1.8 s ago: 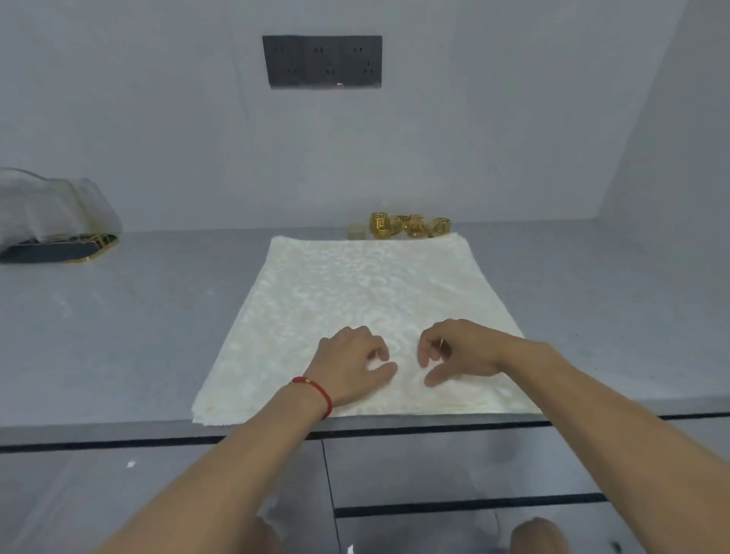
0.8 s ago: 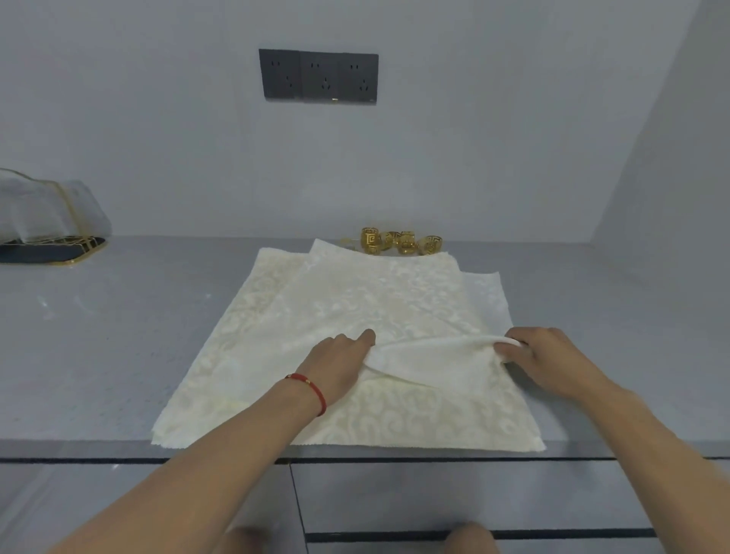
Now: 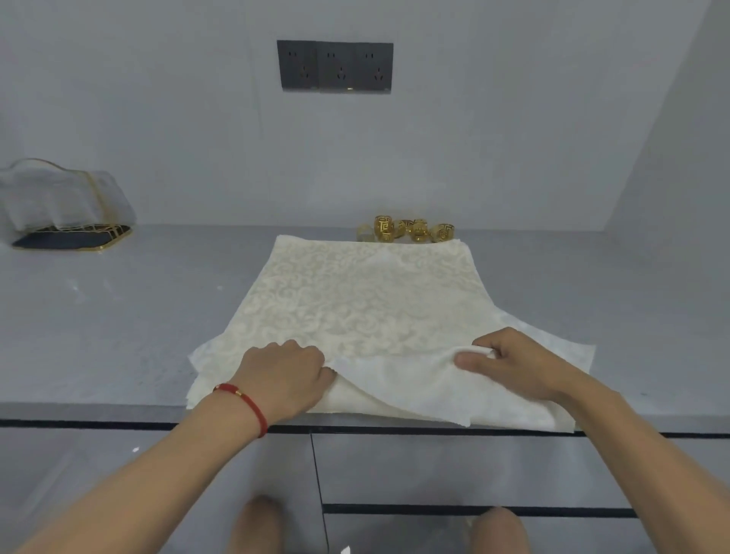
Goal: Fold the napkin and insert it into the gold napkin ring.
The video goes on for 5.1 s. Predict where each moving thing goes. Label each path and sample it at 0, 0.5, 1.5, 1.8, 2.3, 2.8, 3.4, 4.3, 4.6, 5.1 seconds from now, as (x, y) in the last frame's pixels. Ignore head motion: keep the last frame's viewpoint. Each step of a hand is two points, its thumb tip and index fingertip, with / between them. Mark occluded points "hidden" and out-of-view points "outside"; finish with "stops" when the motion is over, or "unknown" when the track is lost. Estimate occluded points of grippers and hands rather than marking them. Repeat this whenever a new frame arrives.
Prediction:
cream patterned napkin: (394, 348) (393, 331) (380, 313) (380, 316) (388, 321) (380, 318) stops
left hand: (328, 361)/(306, 370) (356, 285)/(339, 302) (337, 266)/(338, 270) (338, 267)/(340, 268) (374, 277)/(380, 271) (363, 257)/(375, 256) (368, 253)/(375, 254) (368, 259)/(369, 269) (360, 263)/(371, 262) (369, 262)/(373, 264)
right hand: (455, 355)/(505, 363) (450, 324)/(434, 305) (388, 281)/(387, 269) (388, 278)/(388, 269) (396, 257)/(393, 259) (398, 261)/(386, 261) (386, 261)/(384, 260) (390, 266)/(389, 263) (399, 265)/(389, 265) (393, 267)/(392, 268)

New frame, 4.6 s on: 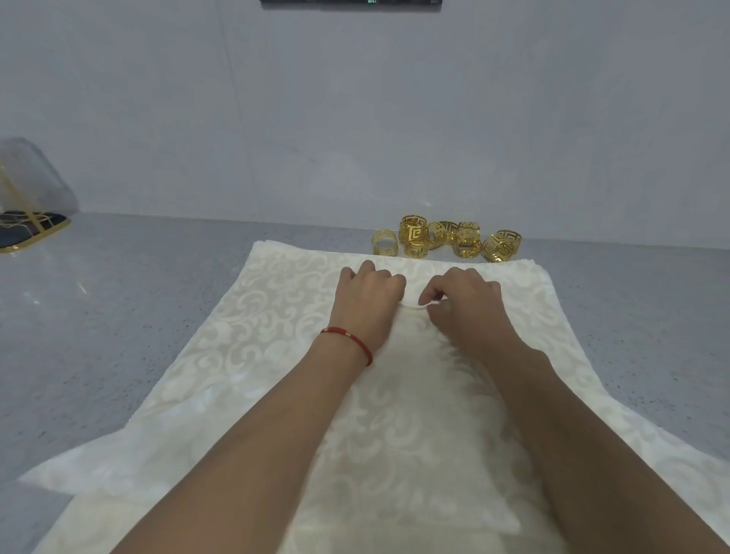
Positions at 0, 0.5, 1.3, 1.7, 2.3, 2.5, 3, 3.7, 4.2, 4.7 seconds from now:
left hand: (375, 299)/(391, 298) (388, 298)/(394, 299) (375, 308)/(378, 322) (359, 325)/(364, 344) (345, 331)/(370, 333) (344, 345)/(352, 366) (355, 332)/(360, 337) (351, 354)/(356, 355) (339, 375)/(344, 389) (323, 372)/(345, 377)
right hand: (438, 305)/(421, 302) (428, 308)/(425, 307) (441, 315)/(441, 319) (459, 332)/(439, 332) (470, 336)/(451, 337) (468, 340)/(451, 348) (460, 341)/(461, 346) (475, 366)/(474, 365) (500, 370)/(483, 372) (500, 393)/(495, 399)

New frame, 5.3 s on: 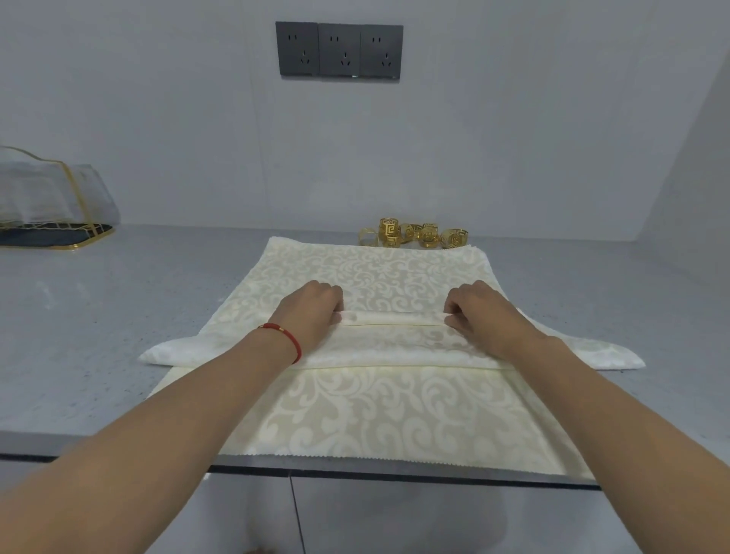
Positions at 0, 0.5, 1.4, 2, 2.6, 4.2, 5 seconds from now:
cream patterned napkin: (394, 342) (393, 346) (394, 350) (393, 359) (399, 354) (370, 358) (455, 348)
left hand: (334, 308)/(334, 307) (329, 316)/(333, 322) (327, 332)/(332, 329) (347, 364)/(345, 347) (340, 353)/(344, 374) (359, 354)/(333, 359) (380, 360)/(362, 365)
right hand: (449, 313)/(452, 314) (463, 314)/(458, 317) (456, 335)/(456, 336) (476, 367)/(440, 330) (482, 358)/(468, 360) (365, 352)/(375, 315) (402, 335)/(390, 330)

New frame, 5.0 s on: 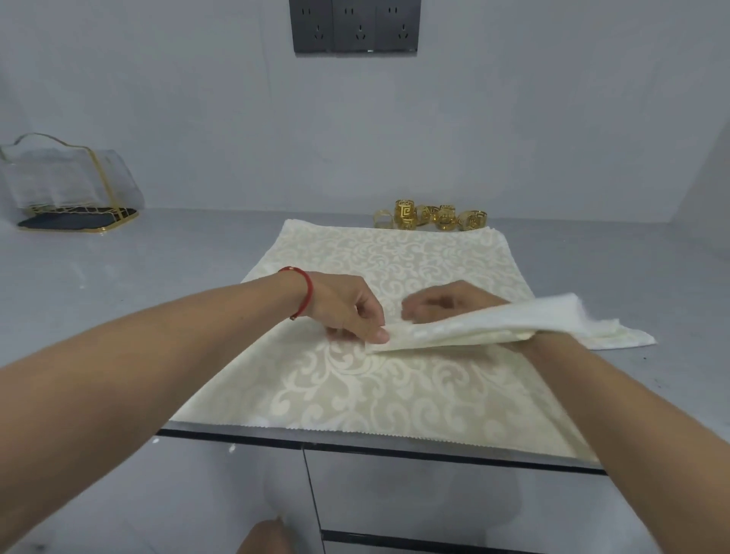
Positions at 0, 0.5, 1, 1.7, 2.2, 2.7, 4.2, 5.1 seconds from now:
cream patterned napkin: (468, 329) (469, 353) (460, 355) (413, 352) (420, 344) (424, 334) (390, 255) (363, 242)
gold napkin ring: (405, 210) (405, 210) (405, 210) (405, 210) (405, 210) (405, 210) (405, 210) (451, 198)
left hand: (392, 340)/(374, 344) (393, 344)/(373, 340) (394, 346)/(376, 341) (391, 342)/(373, 338) (410, 345)/(407, 333) (419, 336)/(409, 325) (344, 259)/(346, 259) (327, 257)/(326, 256)
right hand: (415, 316)/(403, 311) (457, 334)/(477, 335) (453, 334)/(459, 334) (430, 342)/(451, 343) (427, 332)/(429, 319) (426, 328)/(413, 327) (431, 245)/(427, 244) (450, 199)/(454, 202)

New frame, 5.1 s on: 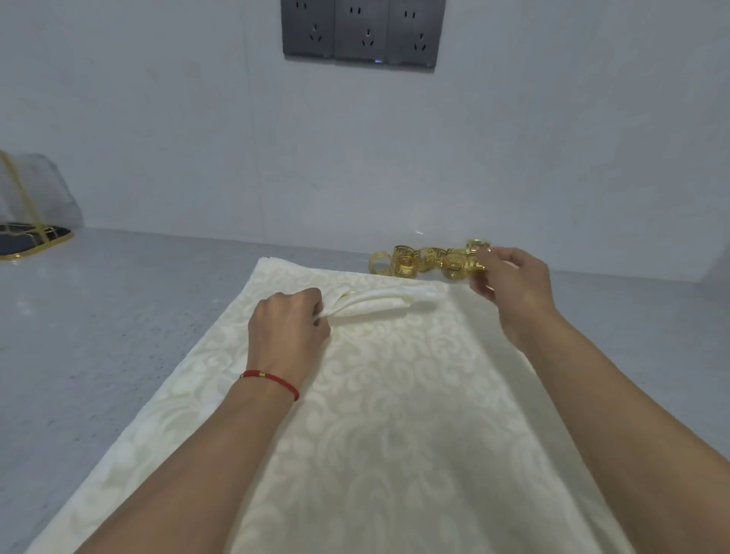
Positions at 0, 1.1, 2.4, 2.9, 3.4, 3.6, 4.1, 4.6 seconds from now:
cream patterned napkin: (359, 303) (404, 309) (423, 324) (417, 332) (432, 326) (429, 329) (424, 329) (426, 339)
gold napkin ring: (479, 254) (443, 317) (454, 327) (445, 331) (411, 328) (402, 332) (425, 331) (430, 342)
left hand: (310, 322)/(309, 321) (352, 328)/(351, 323) (377, 322)/(382, 337) (411, 352)/(411, 313) (430, 342)/(410, 315) (419, 349)/(403, 314) (422, 344)/(394, 294) (411, 348)/(406, 328)
right hand: (476, 253)/(479, 257) (442, 326)/(452, 301) (444, 328)/(444, 336) (434, 341)/(442, 345) (441, 329)/(444, 328) (462, 303)/(458, 310) (443, 326)/(445, 322) (429, 353)/(443, 313)

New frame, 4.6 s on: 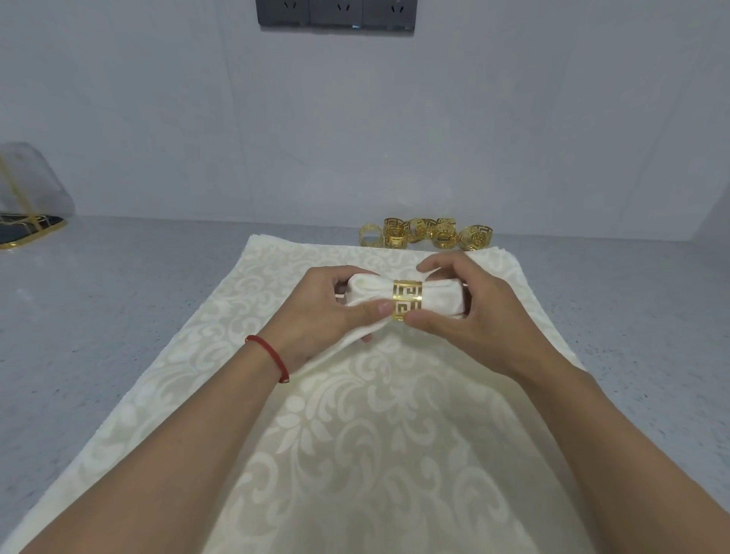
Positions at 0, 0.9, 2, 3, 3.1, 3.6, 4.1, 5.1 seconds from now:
cream patterned napkin: (405, 298) (411, 325) (655, 328) (634, 246) (628, 242) (658, 240) stops
gold napkin ring: (407, 299) (413, 321) (710, 315) (655, 242) (647, 240) (664, 237) stops
left hand: (391, 307)/(387, 290) (385, 308)/(377, 317) (583, 304)/(574, 316) (586, 276)/(585, 280) (585, 275)/(582, 280) (577, 280)/(574, 288) (564, 341)/(574, 324) (474, 440)/(471, 460)
right hand: (408, 311)/(421, 273) (423, 308)/(431, 314) (693, 330)/(681, 305) (657, 247)/(658, 229) (650, 245)/(652, 226) (669, 278)/(670, 265) (602, 413)/(590, 393) (617, 402)/(600, 410)

